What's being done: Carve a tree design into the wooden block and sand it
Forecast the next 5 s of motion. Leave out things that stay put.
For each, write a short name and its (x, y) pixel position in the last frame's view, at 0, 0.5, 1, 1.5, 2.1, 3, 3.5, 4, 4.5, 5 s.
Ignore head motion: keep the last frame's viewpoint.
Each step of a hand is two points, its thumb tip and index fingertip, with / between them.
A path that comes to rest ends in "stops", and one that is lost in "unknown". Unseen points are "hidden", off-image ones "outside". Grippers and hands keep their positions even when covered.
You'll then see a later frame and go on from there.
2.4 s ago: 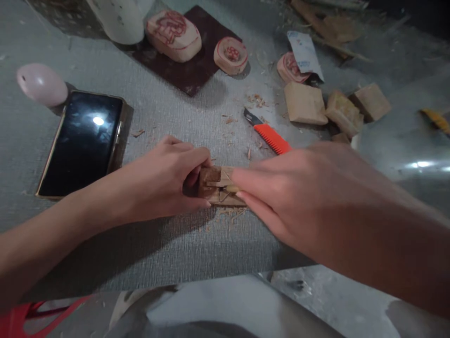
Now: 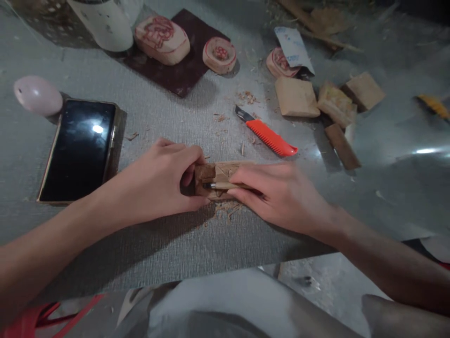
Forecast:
wooden block with carved tree: (224, 181) (220, 159) (218, 158) (217, 159) (217, 160) (217, 164) (214, 163) (211, 161) (208, 160) (212, 134)
wooden-handled carving chisel: (236, 187) (255, 125) (246, 146) (244, 148) (242, 148) (239, 147) (256, 121) (236, 133) stops
orange and black utility knife: (266, 133) (266, 133) (266, 133) (266, 133) (266, 133) (266, 133) (266, 133) (265, 130) (264, 129) (282, 118)
left hand: (202, 194)/(197, 180) (198, 176)/(191, 158) (201, 183)/(207, 169) (185, 153)/(171, 172) (188, 154)/(175, 167) (197, 171)/(192, 151) unknown
right hand: (231, 187)/(240, 195) (242, 134)/(244, 142) (238, 151)/(224, 143) (237, 153)/(217, 143) (238, 153)/(220, 144) (237, 151)/(225, 155) (252, 139)/(246, 120) (250, 140)/(245, 130) (253, 130)/(258, 134) (260, 126)/(255, 125)

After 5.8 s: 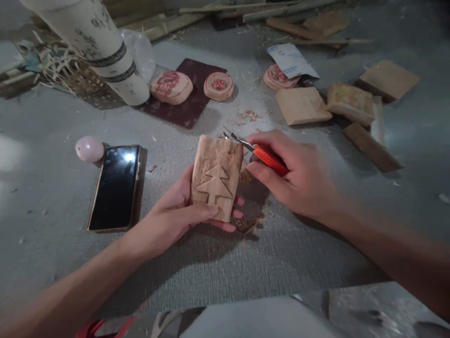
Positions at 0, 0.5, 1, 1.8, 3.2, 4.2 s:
wooden block with carved tree: (217, 177) (203, 167) (194, 163) (195, 165) (197, 168) (199, 167)
orange and black utility knife: (266, 158) (265, 158) (263, 158) (260, 161) stops
left hand: (225, 207)/(224, 163) (214, 200)/(211, 157) (206, 194)/(193, 147) (198, 187)/(196, 148) (196, 190)/(198, 152) (200, 184)/(204, 156)
right hand: (248, 164)/(240, 152) (247, 163)/(242, 153) (247, 165)/(240, 153) (243, 168)/(238, 159) (241, 171)/(238, 162) (241, 171)/(240, 165)

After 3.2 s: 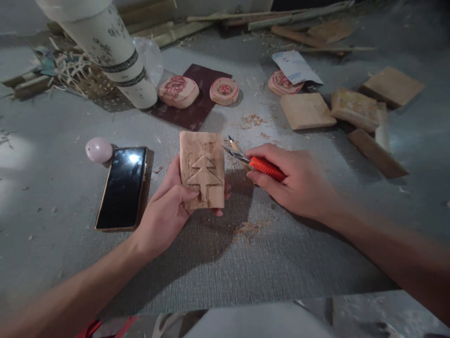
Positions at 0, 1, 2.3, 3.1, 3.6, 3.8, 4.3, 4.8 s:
wooden block with carved tree: (202, 170) (205, 169) (216, 174) (214, 177) (213, 178) (213, 177) (215, 174) (226, 184)
orange and black utility knife: (263, 166) (262, 166) (259, 177) (256, 183) (256, 184) (256, 184) (256, 178) (267, 159)
left hand: (201, 192)/(204, 155) (205, 186)/(210, 159) (221, 205)/(219, 161) (213, 194)/(213, 163) (213, 195)/(214, 161) (211, 196)/(215, 160) (216, 201)/(218, 158) (225, 187)/(228, 174)
right hand: (246, 174)/(243, 165) (245, 174)/(244, 168) (243, 186)/(230, 167) (243, 191)/(228, 175) (243, 193)/(227, 176) (243, 192)/(228, 176) (242, 187)/(229, 172) (246, 171)/(248, 156)

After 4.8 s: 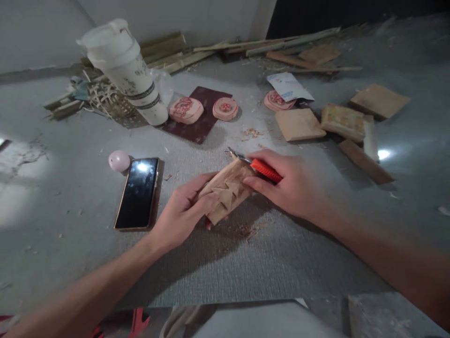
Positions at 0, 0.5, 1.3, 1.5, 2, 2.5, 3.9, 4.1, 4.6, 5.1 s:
wooden block with carved tree: (226, 190) (212, 191) (200, 204) (198, 199) (198, 193) stops
orange and black utility knife: (262, 168) (258, 175) (255, 186) (253, 190) (248, 189) (246, 191) (243, 194) (243, 193) (245, 194) (252, 181)
left hand: (224, 191)/(228, 180) (202, 182)/(198, 184) (221, 198)/(214, 189) (218, 191)/(203, 180) (217, 188)/(202, 174) (220, 193)/(198, 177) stops
right hand: (243, 179)/(245, 166) (234, 192)/(241, 180) (241, 192)/(246, 194) (243, 197)/(229, 180) (247, 196)/(223, 176) (244, 197)/(222, 180) (241, 198)/(219, 183) (242, 198)/(220, 184) (240, 201)/(220, 185) (243, 191)/(232, 180)

